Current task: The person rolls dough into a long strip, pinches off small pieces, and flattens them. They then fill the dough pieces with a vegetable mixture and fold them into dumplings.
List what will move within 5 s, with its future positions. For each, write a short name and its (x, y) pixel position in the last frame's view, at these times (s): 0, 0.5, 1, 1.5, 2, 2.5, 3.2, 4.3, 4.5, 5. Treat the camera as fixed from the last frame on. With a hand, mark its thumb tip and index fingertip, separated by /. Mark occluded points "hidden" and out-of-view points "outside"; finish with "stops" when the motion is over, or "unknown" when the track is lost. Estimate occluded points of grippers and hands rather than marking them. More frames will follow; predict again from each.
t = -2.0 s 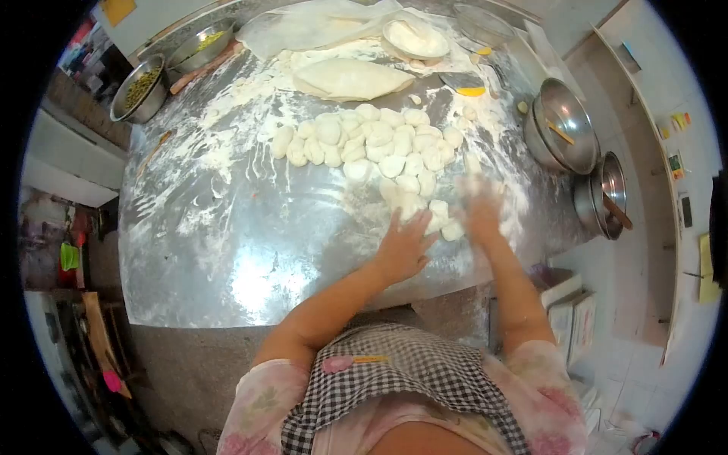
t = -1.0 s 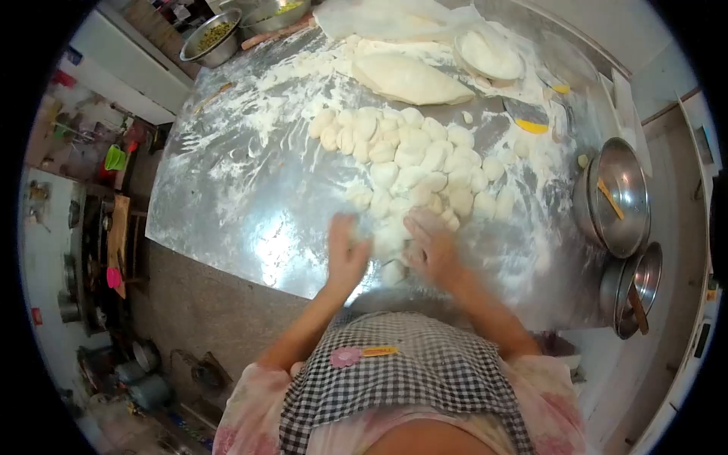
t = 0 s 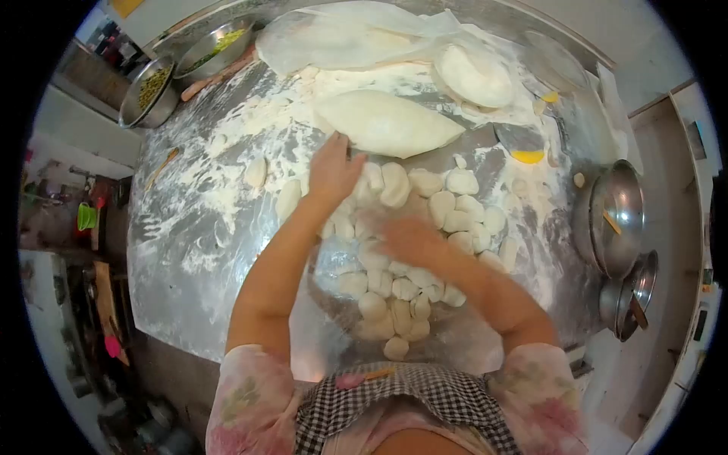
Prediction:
dough scraper with yellow handle: (521, 144) (517, 142) (478, 102) (333, 100) (316, 103) (371, 124) (401, 106) (494, 133) (544, 154) (544, 154)
long strip of dough: hidden hidden hidden hidden hidden (392, 151) (415, 185) (404, 182) (403, 181) (427, 240)
large lump of dough: (388, 123) (388, 123) (390, 123) (379, 133) (402, 118) (381, 111) stops
left hand: (359, 156)/(349, 139) (414, 183)/(413, 172) (328, 105)/(318, 97) (329, 124)/(318, 119) (340, 139)/(332, 128) (343, 180)/(322, 160) (396, 226)/(393, 207) (389, 233)/(388, 223) (407, 220)/(404, 213) (274, 334)/(269, 275)
right hand: (371, 252)/(369, 219) (520, 161)/(521, 152) (482, 100)/(490, 91) (333, 96)/(339, 84) (322, 103)/(326, 97) (376, 121)/(368, 110) (416, 114)/(406, 100) (517, 135)/(518, 132) (477, 147)/(473, 135) (599, 288)/(597, 259)

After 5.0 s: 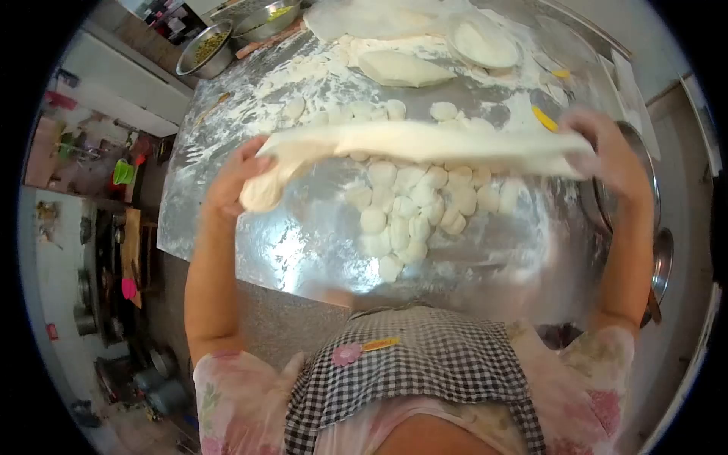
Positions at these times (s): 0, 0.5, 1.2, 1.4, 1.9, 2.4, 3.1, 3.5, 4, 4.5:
long strip of dough: (419, 142) (418, 288) (413, 294) (413, 294) (413, 294) (413, 294) (409, 248) (391, 278) (394, 256) (392, 221)
bunch of small dough pieces: (412, 176) (412, 176) (412, 176) (412, 176) (412, 176) (394, 148) (408, 136) stops
left hand: (275, 162)/(285, 141) (358, 279)/(365, 262) (306, 201)/(296, 183) (301, 196)/(287, 177) (300, 195)/(288, 176) (318, 202)/(311, 180) (341, 266)/(344, 235) (312, 298)/(298, 265) (329, 246)/(326, 219) (325, 240)/(324, 218)
right hand: (569, 159)/(563, 136) (473, 269)/(468, 251) (540, 172)/(544, 170) (539, 144)/(542, 151) (494, 129)/(507, 112) (407, 183)/(403, 154) (369, 241)/(387, 210) (367, 314)/(377, 283) (370, 292)/(382, 260) (481, 212)/(493, 190)

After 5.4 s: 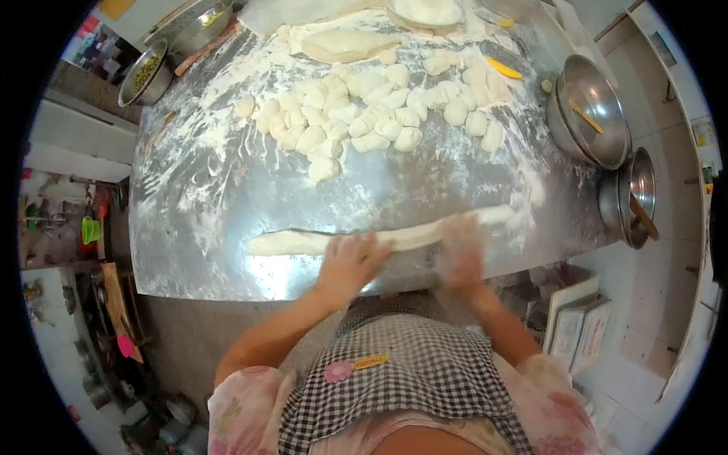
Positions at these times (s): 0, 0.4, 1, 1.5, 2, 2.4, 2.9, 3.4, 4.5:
long strip of dough: (384, 239) (362, 218) (377, 187) (388, 224) (370, 230) (368, 227) (346, 232) (348, 230) (316, 246)
left hand: (376, 273)/(383, 240) (288, 249)/(287, 225) (310, 218)/(290, 192) (505, 229)/(507, 204) (499, 220)/(499, 209) (496, 221)/(503, 190) (459, 226)/(467, 207) (440, 224)/(440, 199) (409, 252)/(414, 234)
right hand: (439, 250)/(443, 222) (429, 188)/(443, 158) (475, 155)/(489, 131) (540, 214)/(536, 206) (493, 203)/(493, 197) (496, 154)/(488, 156) (449, 188)/(449, 184) (447, 192)/(440, 193) (394, 207)/(401, 205)

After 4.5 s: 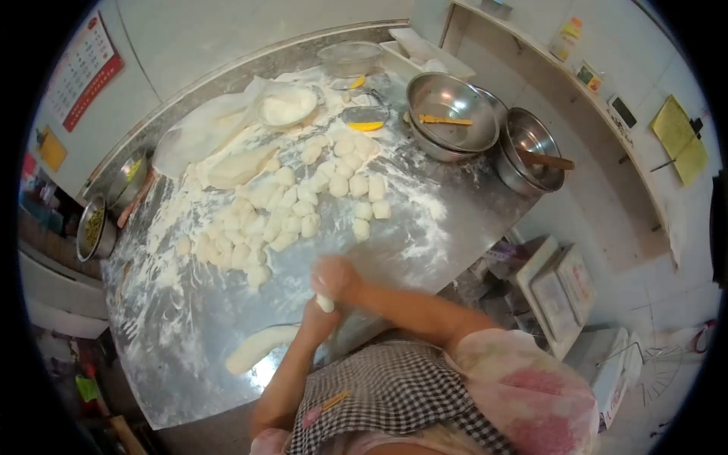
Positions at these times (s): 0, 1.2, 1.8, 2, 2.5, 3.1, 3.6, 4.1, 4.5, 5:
long strip of dough: (279, 337) (273, 340) (272, 339) (270, 341) (285, 339) (282, 343) (292, 328) (329, 310) (324, 328) (332, 303)
left hand: (343, 309)/(340, 294) (324, 310)/(307, 286) (319, 312)/(300, 286) (317, 317)/(303, 296) (335, 323)/(328, 305) (315, 334)/(310, 320) (332, 316)/(319, 290) (368, 306)/(359, 279) (346, 309)/(346, 290) (343, 327)/(328, 291)
right hand: (315, 280)/(319, 277) (309, 294)/(312, 292) (303, 276)/(306, 280) (298, 294)/(302, 297) (299, 266)/(302, 263) (286, 302)/(287, 299) (315, 297)/(313, 292) (359, 260)/(359, 261) (319, 300)/(321, 293) (358, 297)/(349, 276)

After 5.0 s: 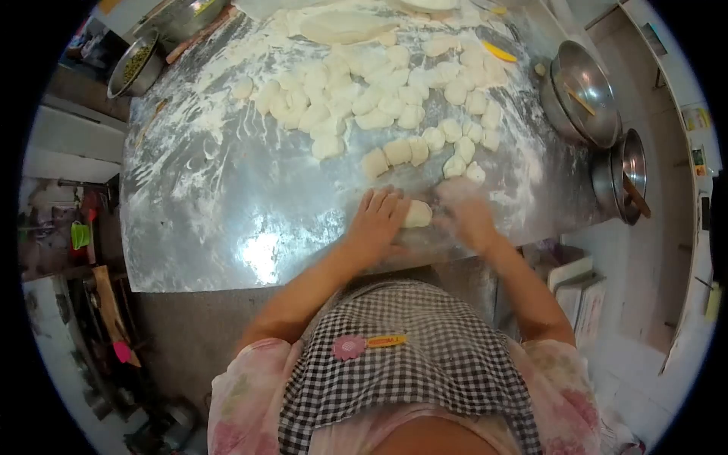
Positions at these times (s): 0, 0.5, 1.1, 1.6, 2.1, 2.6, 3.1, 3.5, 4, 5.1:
long strip of dough: (407, 213) (375, 212) (339, 212) (332, 217) (333, 249) (361, 239) (394, 228) (416, 232) hidden hidden
left hand: (405, 243)/(412, 198) (344, 253)/(334, 224) (348, 221)/(328, 191) (348, 228)/(340, 210) (343, 249)/(334, 232) (343, 248)/(345, 233) (392, 236)/(394, 194) (418, 242)/(413, 219) (447, 247)/(454, 242) (296, 175)/(271, 163)
right hand: (439, 219)/(440, 192) (354, 243)/(345, 224) (346, 210)/(336, 185) (329, 199)/(331, 198) (309, 183)/(315, 175) (312, 246)/(320, 237) (389, 194)/(379, 199) (409, 208)/(412, 220) (433, 224)/(439, 217) (519, 84)/(514, 79)

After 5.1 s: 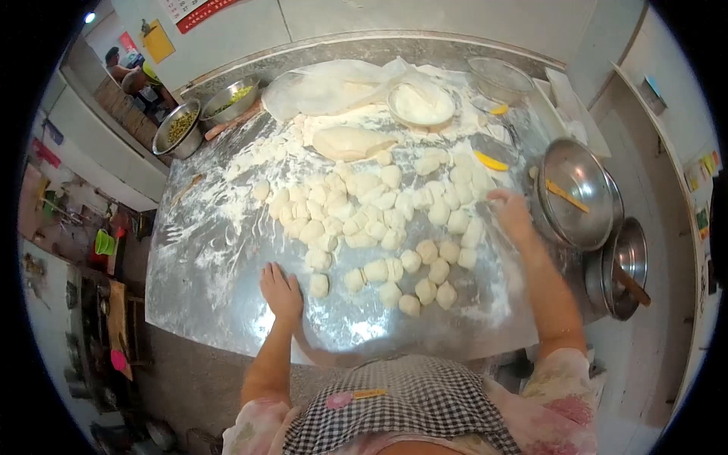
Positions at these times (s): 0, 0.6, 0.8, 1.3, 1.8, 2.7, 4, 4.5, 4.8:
bunch of small dough pieces: (375, 214) (375, 214) (375, 214) (375, 214) (355, 222) (371, 213) (352, 229) stops
left hand: (292, 277)/(274, 263) (292, 273)/(273, 260) (292, 274)/(273, 259) (289, 276)/(270, 263) (291, 266)/(283, 256) (401, 316)/(402, 284) (314, 293)/(319, 277) (355, 340)/(366, 313) (338, 309)/(333, 275)
right hand: (496, 203)/(491, 198) (418, 114)/(425, 107) (429, 114)/(432, 105) (494, 180)/(493, 175) (346, 289)/(355, 263) (462, 247)/(468, 222) (384, 230)/(396, 212) (406, 296)/(424, 272) (361, 329)/(358, 303)

